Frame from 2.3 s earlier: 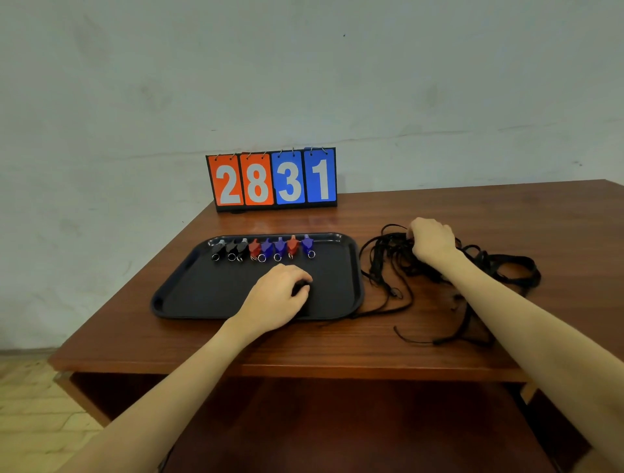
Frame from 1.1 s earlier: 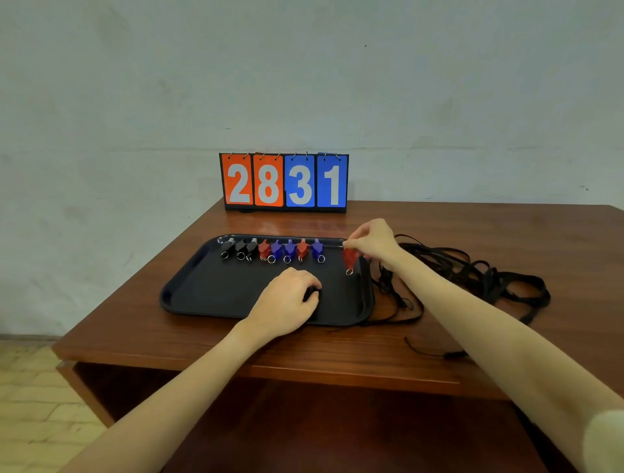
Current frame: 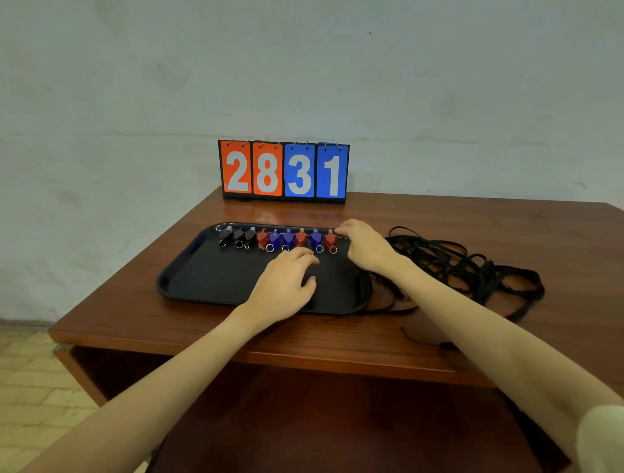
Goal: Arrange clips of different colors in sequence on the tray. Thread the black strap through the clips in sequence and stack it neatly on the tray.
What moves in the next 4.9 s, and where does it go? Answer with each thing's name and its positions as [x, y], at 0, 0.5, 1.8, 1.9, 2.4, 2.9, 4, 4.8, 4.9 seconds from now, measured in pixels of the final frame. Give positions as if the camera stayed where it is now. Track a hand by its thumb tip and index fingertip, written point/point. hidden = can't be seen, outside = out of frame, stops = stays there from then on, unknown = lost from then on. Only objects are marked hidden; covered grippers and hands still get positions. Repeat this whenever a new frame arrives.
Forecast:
black lanyard strap: [445, 345] [466, 323] [377, 230] [358, 232] [274, 251] [287, 255] [284, 262] [289, 265] [289, 265]
left hand: [315, 274]/[319, 257] [419, 297]/[417, 293] [290, 222]/[291, 219] [262, 222]/[262, 219] [170, 240]/[172, 240] [179, 235]/[180, 237] [193, 248]/[198, 250] [323, 280]/[327, 268] [340, 289]/[344, 278]
right hand: [351, 245]/[334, 228] [447, 266]/[441, 248] [437, 226]/[453, 251] [422, 227]/[435, 250] [361, 251]/[359, 265] [389, 266]/[385, 274] [376, 254]/[376, 257] [395, 308]/[385, 295] [395, 311]/[389, 299]

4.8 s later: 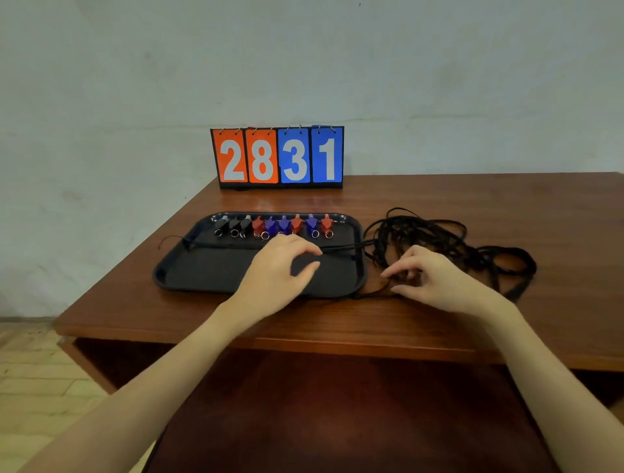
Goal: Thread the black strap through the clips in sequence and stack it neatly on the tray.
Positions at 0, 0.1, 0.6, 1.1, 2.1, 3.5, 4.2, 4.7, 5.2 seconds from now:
black lanyard strap: [378, 292] [380, 292] [396, 302] [365, 222] [314, 254] [273, 242] [311, 255] stops
black lanyard strap: hidden hidden hidden hidden hidden hidden hidden [448, 246] [480, 262]
left hand: [315, 264]/[320, 252] [333, 272]/[337, 262] [388, 311]/[385, 297] [292, 214]/[302, 225] [203, 219]/[214, 225] [180, 235]/[183, 236] [298, 252]/[300, 241] [362, 262]/[366, 254] [412, 256]/[415, 252]
right hand: [391, 290]/[381, 277] [390, 292]/[384, 281] [407, 300]/[407, 300] [438, 226]/[446, 247] [430, 256]/[434, 262] [372, 235]/[370, 232] [377, 261]/[386, 259] [448, 242]/[449, 246] [454, 245]/[444, 247]

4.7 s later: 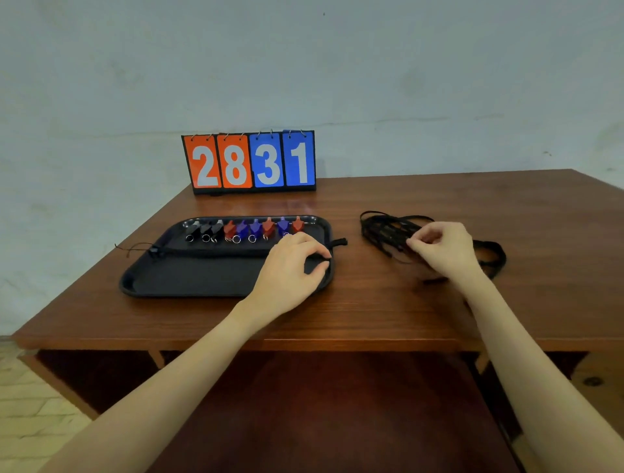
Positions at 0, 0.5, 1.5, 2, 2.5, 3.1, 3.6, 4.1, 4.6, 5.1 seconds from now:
black lanyard strap: [402, 241] [415, 254] [357, 246] [285, 237] [234, 247] [237, 252] stops
left hand: [326, 261]/[330, 253] [371, 252]/[374, 249] [312, 245]/[319, 253] [174, 241]/[174, 237] [132, 233]/[117, 233] [158, 244]/[153, 242] [204, 235]/[202, 227] [317, 256]/[321, 245] [378, 265]/[374, 253] [376, 243]/[375, 241]
right hand: [409, 238]/[410, 242] [408, 241]/[401, 243] [389, 240]/[386, 235] [388, 230]/[390, 222] [326, 239]/[324, 229] [321, 237]/[322, 234] [375, 221]/[367, 216] [388, 266]/[392, 258] [418, 250]/[402, 241] [414, 259]/[414, 231]

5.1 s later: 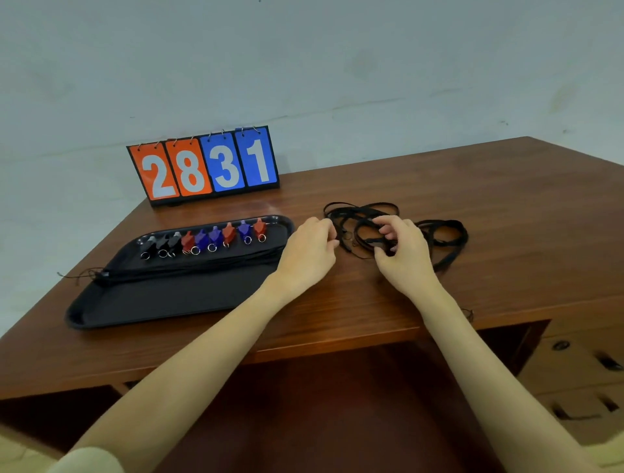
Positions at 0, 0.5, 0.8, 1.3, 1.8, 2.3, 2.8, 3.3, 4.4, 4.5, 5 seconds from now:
black lanyard strap: [343, 237] [302, 224] [257, 222] [208, 237] [191, 268] [198, 269] [170, 274] hidden hidden hidden hidden
black lanyard strap: hidden hidden hidden hidden hidden hidden hidden [348, 224] [301, 225] [280, 225] [209, 255]
left hand: [336, 237]/[335, 235] [265, 223]/[269, 219] [195, 217]/[198, 213] [98, 248]/[101, 243] [90, 272]/[95, 269] [125, 270]/[121, 256] [258, 258]/[259, 244] [287, 249]/[291, 242] [222, 237]/[233, 237] [185, 237]/[196, 235] [40, 269]/[50, 264]
right hand: [377, 248]/[373, 220] [314, 235]/[316, 248] [308, 223]/[314, 243] [303, 223]/[300, 240] [268, 246]/[270, 248] [303, 238]/[301, 233] [331, 253]/[344, 245] [346, 228]/[345, 228] [346, 214]/[337, 207] [346, 217]/[336, 208] [298, 233]/[286, 241]

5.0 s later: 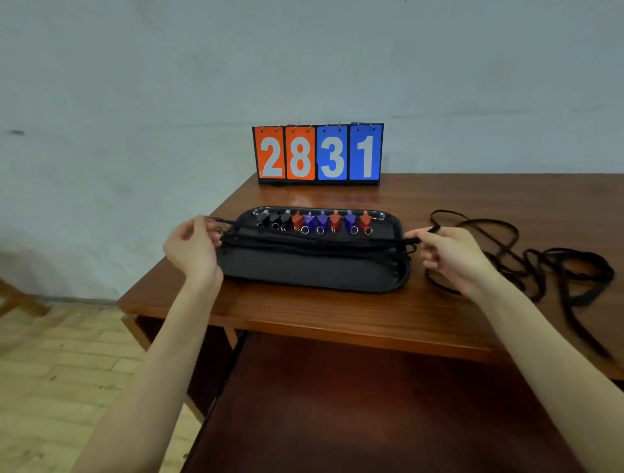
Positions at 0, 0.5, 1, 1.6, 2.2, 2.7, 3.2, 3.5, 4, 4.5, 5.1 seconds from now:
black lanyard strap: [314, 237] [310, 248] [313, 248] [305, 248] [305, 248] hidden hidden hidden hidden hidden hidden
black lanyard strap: hidden hidden hidden [470, 282] [492, 276] [452, 210] [343, 214] [306, 230] [297, 249] [313, 249] [313, 249]
left hand: [197, 219]/[205, 217] [210, 230]/[209, 233] [211, 227]/[205, 228] [421, 274]/[422, 262] [466, 267]/[466, 265] [391, 199]/[396, 199] [241, 207]/[245, 205] [205, 219]/[205, 220] [204, 234]/[203, 235] [212, 220]/[203, 215] [463, 248]/[450, 235]
right hand: [419, 232]/[405, 238] [400, 243]/[398, 241] [408, 243]/[415, 232] [516, 274]/[510, 270] [504, 282]/[499, 255] [487, 224]/[475, 238] [433, 217]/[426, 234] [398, 236]/[387, 231] [382, 248]/[376, 242] [444, 231]/[436, 223] [490, 205]/[493, 193]

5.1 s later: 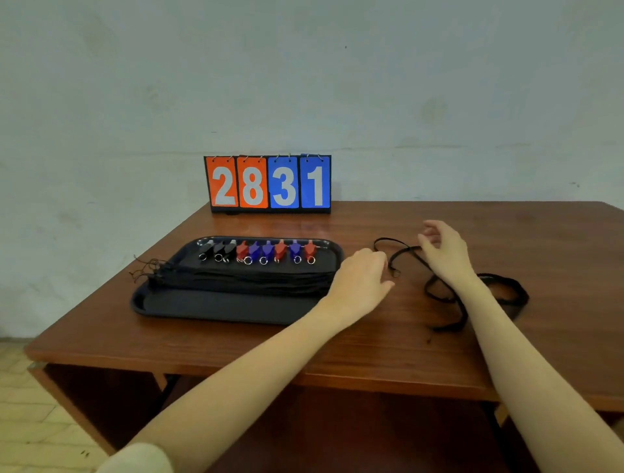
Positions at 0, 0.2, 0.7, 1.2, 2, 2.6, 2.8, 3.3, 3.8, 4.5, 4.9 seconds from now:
black lanyard strap: [408, 250] [408, 250] [421, 246] [379, 211] [248, 236] [251, 269] [249, 271] [269, 274] hidden hidden hidden
black lanyard strap: [456, 320] [456, 320] [456, 320] [456, 320] [456, 320] [456, 320] [456, 320] [456, 320] [460, 306] [410, 280] [332, 246]
left hand: [393, 277]/[382, 265] [409, 275]/[392, 265] [401, 250]/[407, 249] [334, 207]/[340, 203] [153, 224]/[157, 233] [167, 250]/[158, 251] [168, 247]/[155, 245] [284, 218]/[282, 209] [450, 337]/[429, 320] [372, 267]/[373, 269] [254, 239]/[258, 233]
right hand: [420, 234]/[424, 222] [426, 235]/[428, 220] [421, 266]/[402, 228] [390, 215]/[390, 230] [331, 241]/[324, 242] [327, 257]/[319, 256] [326, 256]/[319, 257] [368, 228]/[362, 220] [468, 275]/[456, 267] [424, 288]/[421, 291] [394, 247]/[384, 252]

